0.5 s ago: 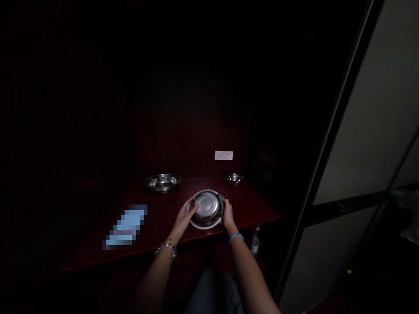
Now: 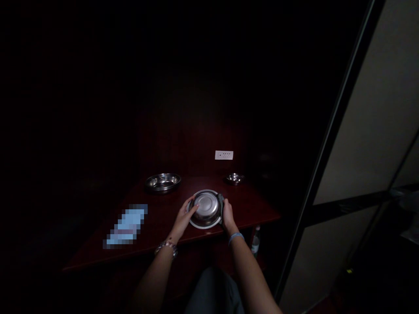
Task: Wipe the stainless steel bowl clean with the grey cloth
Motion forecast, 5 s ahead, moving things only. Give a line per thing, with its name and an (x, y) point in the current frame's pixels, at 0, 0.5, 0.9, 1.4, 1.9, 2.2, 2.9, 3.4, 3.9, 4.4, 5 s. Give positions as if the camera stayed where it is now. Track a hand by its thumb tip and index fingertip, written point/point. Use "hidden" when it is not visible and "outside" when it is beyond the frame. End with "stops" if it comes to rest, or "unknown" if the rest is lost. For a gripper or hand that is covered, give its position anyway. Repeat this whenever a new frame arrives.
stainless steel bowl: (206, 209) (206, 210) (205, 209) (206, 209) (205, 209) (205, 209) (205, 209) (202, 206) (201, 204) (213, 200) (207, 201)
grey cloth: (221, 206) (221, 205) (221, 205) (222, 205) (222, 204) (222, 204) (221, 204) (218, 211) (215, 212) (226, 210) (221, 212)
left hand: (198, 205)/(196, 198) (198, 205)/(196, 198) (198, 205)/(196, 198) (199, 205)/(196, 197) (200, 205)/(196, 197) (200, 205)/(197, 197) (199, 204)/(195, 196) (193, 202)/(184, 196) (189, 199)/(183, 196) (195, 202)/(200, 203) (195, 202)/(198, 204)

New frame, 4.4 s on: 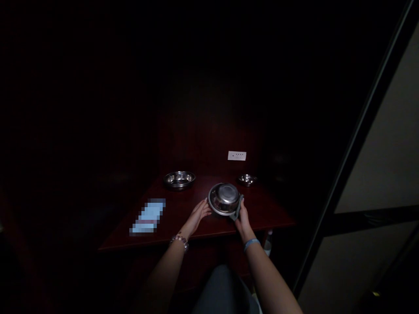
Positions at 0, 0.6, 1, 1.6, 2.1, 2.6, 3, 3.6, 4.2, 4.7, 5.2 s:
right hand: (241, 197)/(232, 196) (236, 196)/(227, 197) (236, 196)/(227, 198) (239, 197)/(236, 196) (233, 196)/(227, 198) (234, 196)/(227, 198) (237, 196)/(227, 197) (232, 197)/(228, 198) (233, 196)/(227, 198) (234, 196)/(227, 198) (238, 197)/(234, 196)

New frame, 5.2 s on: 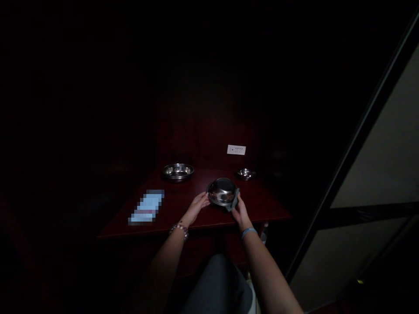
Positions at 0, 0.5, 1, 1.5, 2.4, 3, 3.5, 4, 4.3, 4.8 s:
stainless steel bowl: (223, 192) (219, 191) (216, 199) (221, 194) (217, 199) (220, 195) (218, 195) (218, 198) (219, 198) (220, 194)

